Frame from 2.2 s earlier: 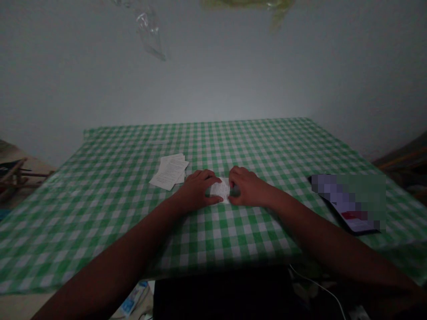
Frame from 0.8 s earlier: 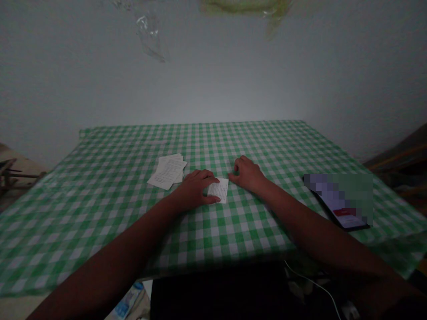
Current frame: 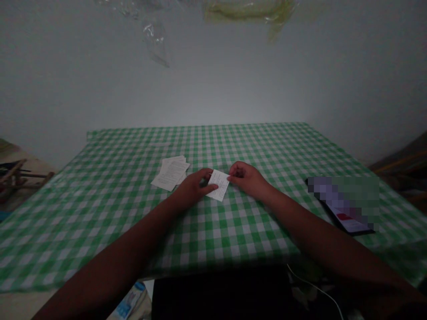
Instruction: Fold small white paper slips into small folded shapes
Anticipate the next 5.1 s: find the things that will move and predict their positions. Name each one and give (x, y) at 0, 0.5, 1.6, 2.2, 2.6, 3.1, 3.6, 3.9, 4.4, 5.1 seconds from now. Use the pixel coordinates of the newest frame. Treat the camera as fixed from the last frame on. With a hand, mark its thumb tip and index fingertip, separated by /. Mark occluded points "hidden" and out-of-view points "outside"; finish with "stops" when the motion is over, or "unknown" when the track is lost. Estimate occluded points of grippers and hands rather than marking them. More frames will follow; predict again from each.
small white printed paper slip: (218, 185) (219, 182) (220, 179) (218, 183) (219, 186) (219, 195) stops
left hand: (217, 187)/(216, 175) (215, 185)/(217, 181) (216, 188)/(218, 188) (215, 191)/(215, 193) (212, 196)/(216, 196) (213, 194)/(220, 194) (218, 203)/(225, 196) (217, 204)/(225, 197) (217, 206)/(225, 197) (220, 209)/(227, 193)
right hand: (228, 178)/(231, 176) (222, 183)/(224, 181) (223, 188)/(221, 188) (225, 191)/(220, 189) (231, 191)/(222, 189) (229, 188)/(224, 190) (230, 187)/(230, 188) (225, 202)/(228, 202) (226, 208)/(229, 209) (229, 193)/(232, 194)

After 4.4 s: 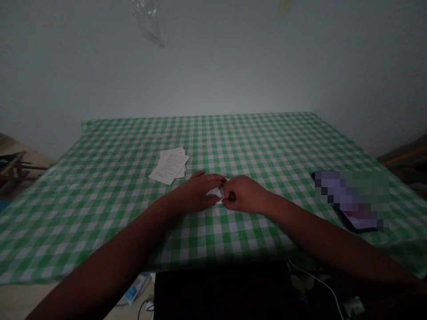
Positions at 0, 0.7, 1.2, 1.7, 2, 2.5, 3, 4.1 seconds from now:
left hand: (217, 200)/(226, 191) (221, 203)/(227, 187) (221, 203)/(226, 184) (218, 195)/(226, 187) (218, 201)/(226, 189) (220, 203)/(226, 188) (218, 203)/(226, 188) (220, 193)/(222, 177)
right hand: (226, 202)/(230, 204) (230, 187)/(232, 188) (229, 189)/(231, 189) (228, 188)/(231, 189) (226, 202)/(229, 204) (226, 203)/(229, 204) (227, 196)/(229, 196) (228, 180)/(227, 180)

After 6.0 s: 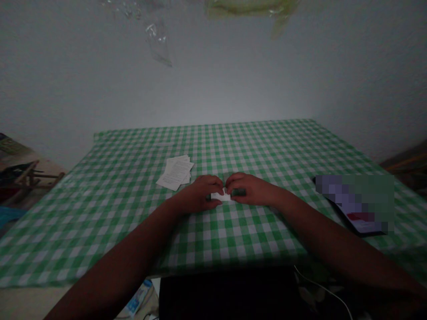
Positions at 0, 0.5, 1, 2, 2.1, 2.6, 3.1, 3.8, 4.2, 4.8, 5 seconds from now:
left hand: (220, 204)/(224, 197) (220, 204)/(225, 198) (221, 204)/(224, 199) (221, 202)/(225, 197) (221, 200)/(225, 196) (219, 194)/(223, 189) stops
right hand: (234, 199)/(227, 197) (231, 202)/(227, 197) (231, 198)/(228, 197) (231, 202)/(226, 195) (231, 200)/(225, 193) (232, 194)/(225, 189) (232, 194)/(226, 190) (232, 194)/(229, 195) (233, 194)/(229, 197) (235, 190)/(227, 195) (237, 190)/(228, 196)

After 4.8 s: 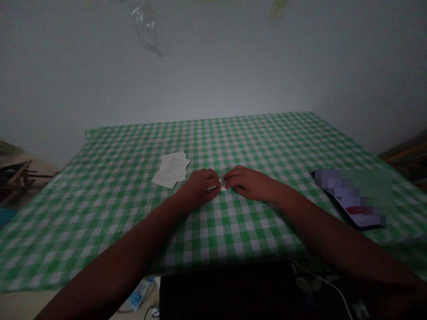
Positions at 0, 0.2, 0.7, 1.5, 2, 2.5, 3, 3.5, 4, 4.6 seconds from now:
right hand: (233, 186)/(225, 192) (234, 186)/(225, 193) (235, 186)/(225, 193) (235, 186)/(223, 193) (235, 182)/(223, 187) (231, 187)/(221, 184) (225, 188)/(222, 181) (225, 188)/(221, 181) (228, 183)/(220, 182) (225, 195)/(230, 198)

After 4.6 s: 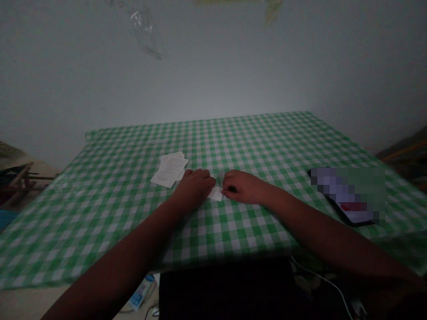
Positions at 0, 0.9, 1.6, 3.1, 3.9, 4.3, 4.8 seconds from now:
left hand: (213, 186)/(212, 188) (219, 199)/(222, 191) (217, 201)/(225, 195) (218, 202)/(225, 191) (218, 202)/(225, 194) (219, 201)/(224, 195) (218, 201)/(224, 191)
right hand: (223, 194)/(228, 196) (226, 186)/(228, 185) (224, 199)/(227, 199) (226, 192)/(228, 192) (225, 197)/(225, 198) (226, 203)/(227, 205) (227, 186)/(229, 186)

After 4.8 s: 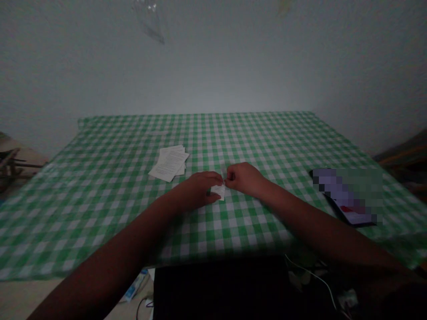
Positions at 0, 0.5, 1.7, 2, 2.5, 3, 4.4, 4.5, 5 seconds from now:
left hand: (218, 197)/(224, 187) (219, 197)/(225, 187) (218, 197)/(224, 190) (218, 197)/(224, 187) (222, 192)/(221, 192) stops
right hand: (227, 182)/(229, 183) (227, 183)/(230, 183) (225, 194)/(227, 195) (226, 188)/(228, 189) (225, 182)/(229, 185) (226, 183)/(230, 186) (226, 188)/(228, 186) (225, 190)/(229, 188) (226, 189)/(231, 188)

